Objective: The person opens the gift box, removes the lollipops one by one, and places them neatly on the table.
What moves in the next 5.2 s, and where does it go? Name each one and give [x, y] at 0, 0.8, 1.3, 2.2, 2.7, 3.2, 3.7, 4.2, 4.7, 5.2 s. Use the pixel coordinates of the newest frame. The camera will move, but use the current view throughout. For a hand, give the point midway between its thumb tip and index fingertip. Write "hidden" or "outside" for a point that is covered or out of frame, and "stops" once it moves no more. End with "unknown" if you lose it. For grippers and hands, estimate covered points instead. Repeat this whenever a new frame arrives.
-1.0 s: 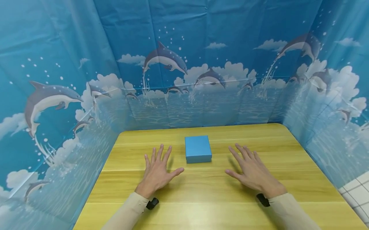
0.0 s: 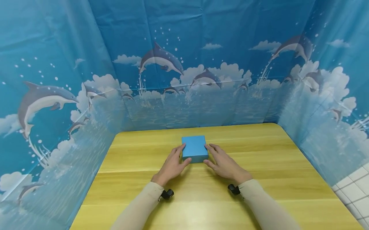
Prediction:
blue gift box lid: [194, 146] [195, 150] [195, 152] [196, 158] [197, 162] [198, 166] stops
blue gift box base: [195, 159] [196, 162] [196, 166] [197, 172] [197, 176] stops
left hand: [194, 151] [194, 153] [193, 157] [194, 163] [194, 167] [195, 170] [195, 171] [195, 167] [194, 161] [194, 162]
right hand: [211, 152] [209, 155] [210, 158] [211, 165] [211, 169] [213, 173] [213, 173] [214, 164] stops

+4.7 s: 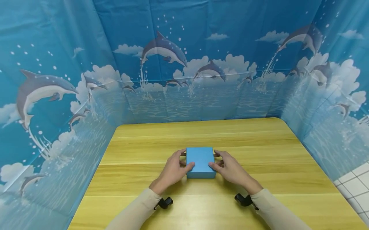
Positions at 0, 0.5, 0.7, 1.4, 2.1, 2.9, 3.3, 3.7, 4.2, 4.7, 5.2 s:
blue gift box lid: [201, 160] [200, 160] [200, 159] [200, 160] [201, 156] [200, 152] [198, 150] [195, 148] [192, 146] [189, 145] [185, 144]
left hand: [196, 156] [196, 156] [196, 156] [196, 157] [196, 154] [195, 148] [193, 147] [191, 144] [188, 143] [184, 142] [178, 142]
right hand: [217, 156] [216, 156] [217, 157] [217, 157] [217, 154] [217, 149] [216, 147] [213, 146] [211, 144] [208, 145] [203, 145]

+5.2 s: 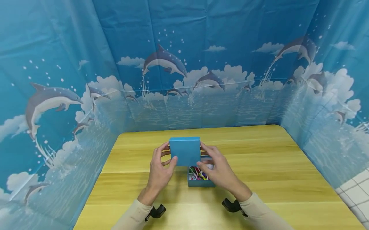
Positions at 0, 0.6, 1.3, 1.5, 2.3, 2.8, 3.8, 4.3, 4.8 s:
blue gift box lid: [185, 151] [178, 151] [169, 153] [167, 153] [162, 160] [161, 165] stops
left hand: [179, 149] [173, 151] [166, 154] [162, 157] [156, 166] [156, 172] [162, 167] [179, 167] [194, 165]
right hand: [203, 152] [197, 155] [188, 159] [184, 161] [176, 169] [173, 174] [174, 170] [182, 166] [195, 162]

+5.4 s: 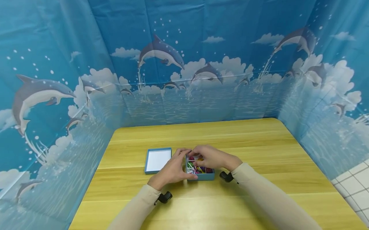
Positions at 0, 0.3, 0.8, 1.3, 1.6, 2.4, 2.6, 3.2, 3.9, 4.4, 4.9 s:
pink lollipop: hidden hidden hidden hidden hidden [192, 157] [193, 156] [201, 152] [215, 150] [218, 155] [218, 156]
right hand: [196, 160] [195, 163] [195, 165] [196, 168] [196, 166] [194, 160] [195, 158] [204, 153] [218, 151] [222, 156] [222, 156]

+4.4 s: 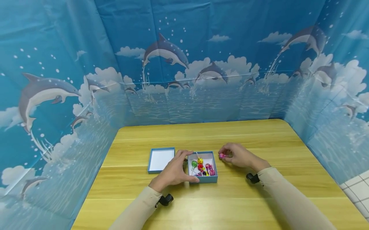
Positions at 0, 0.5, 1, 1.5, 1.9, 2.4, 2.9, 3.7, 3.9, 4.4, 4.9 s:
right hand: [226, 157] [226, 157] [226, 155] [225, 154] [223, 150] [212, 153] [203, 158] [202, 158] [202, 158] [204, 157] [206, 154]

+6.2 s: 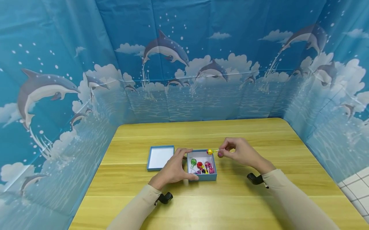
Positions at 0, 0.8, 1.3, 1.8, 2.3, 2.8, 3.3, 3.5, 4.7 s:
yellow lollipop: [210, 151] [223, 157] [222, 159] [222, 159] [223, 158] [223, 159] [223, 159] [223, 159] hidden
right hand: [226, 152] [238, 157] [239, 159] [238, 159] [238, 158] [240, 156] [232, 155] [227, 154] [203, 171]

